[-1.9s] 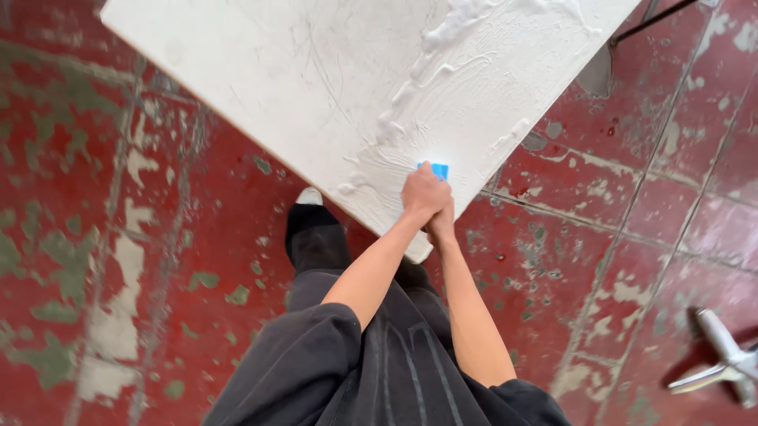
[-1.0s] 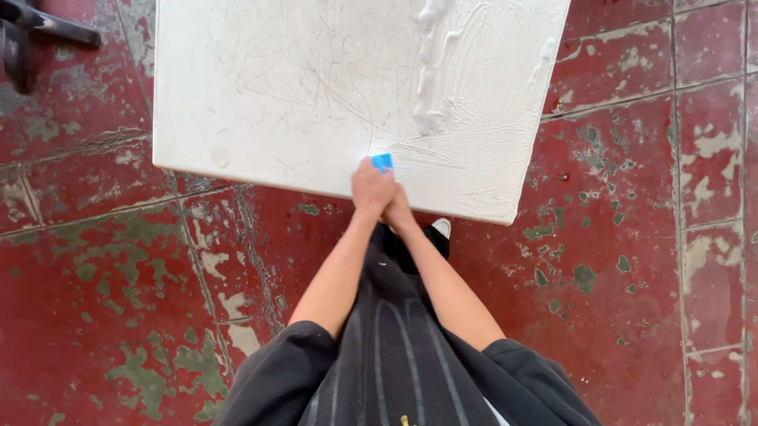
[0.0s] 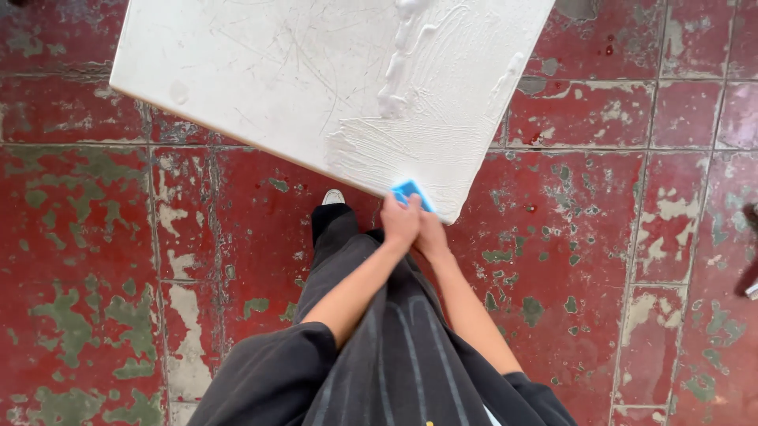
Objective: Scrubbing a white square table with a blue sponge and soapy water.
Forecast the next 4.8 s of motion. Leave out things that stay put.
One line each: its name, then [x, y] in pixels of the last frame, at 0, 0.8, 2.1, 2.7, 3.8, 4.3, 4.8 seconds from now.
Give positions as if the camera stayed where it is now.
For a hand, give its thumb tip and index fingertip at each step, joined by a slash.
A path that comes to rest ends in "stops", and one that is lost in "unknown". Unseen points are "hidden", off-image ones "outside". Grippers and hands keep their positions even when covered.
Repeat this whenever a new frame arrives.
blue scrub brush: [413, 200] [428, 214] [379, 198] [319, 179] [298, 160] [393, 172] [322, 145]
left hand: [416, 195]/[403, 197] [423, 210]/[416, 212] [369, 188]/[366, 193] [302, 170]/[301, 177] [286, 148]/[280, 158] [388, 167]/[385, 157] [325, 138]/[315, 129]
right hand: [407, 216]/[401, 205] [420, 233]/[423, 233] [369, 210]/[372, 214] [312, 196]/[316, 201] [290, 176]/[295, 179] [376, 175]/[379, 167] [305, 153]/[314, 143]

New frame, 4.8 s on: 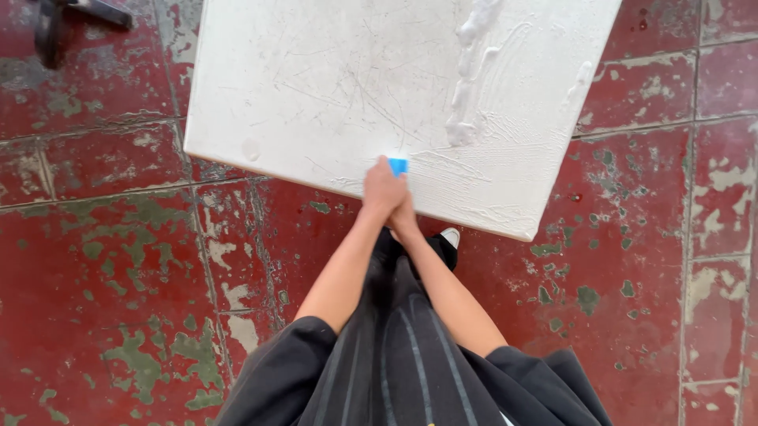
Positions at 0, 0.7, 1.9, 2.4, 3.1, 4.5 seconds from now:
blue scrub brush: [396, 180] [440, 192] [453, 186] [466, 192] [467, 190] [406, 177]
left hand: [401, 173]/[389, 166] [445, 189]/[435, 181] [471, 183]/[448, 176] [455, 300]/[448, 293] [443, 296]/[441, 293] [412, 171]/[400, 167]
right hand: [379, 189]/[384, 178] [421, 198]/[429, 185] [438, 195]/[435, 201] [461, 177]/[465, 205] [461, 176]/[466, 202] [398, 190]/[394, 194]

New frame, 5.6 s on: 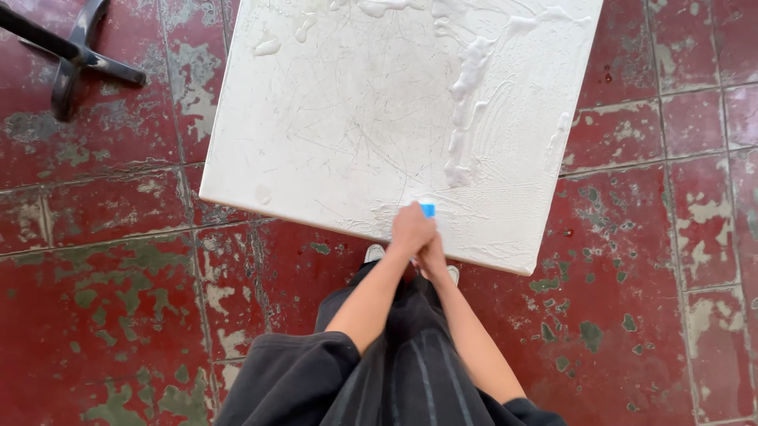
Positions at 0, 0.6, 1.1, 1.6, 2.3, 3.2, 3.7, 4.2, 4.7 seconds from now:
blue scrub brush: [424, 222] [388, 222] [408, 225] [454, 230] [487, 238] [534, 211] [466, 209] [467, 164] [452, 172]
left hand: [430, 219]/[418, 215] [395, 216]/[382, 214] [417, 219]/[403, 214] [463, 224]/[450, 218] [494, 233]/[476, 228] [540, 207]/[529, 205] [474, 201]/[458, 199] [471, 156]/[463, 152] [457, 164]/[450, 163]
right hand: [412, 234]/[407, 238] [379, 237]/[375, 237] [397, 238]/[394, 240] [444, 242]/[442, 243] [478, 255]/[473, 253] [519, 221]/[521, 229] [463, 225]/[459, 228] [451, 172]/[452, 174] [441, 183]/[437, 181]

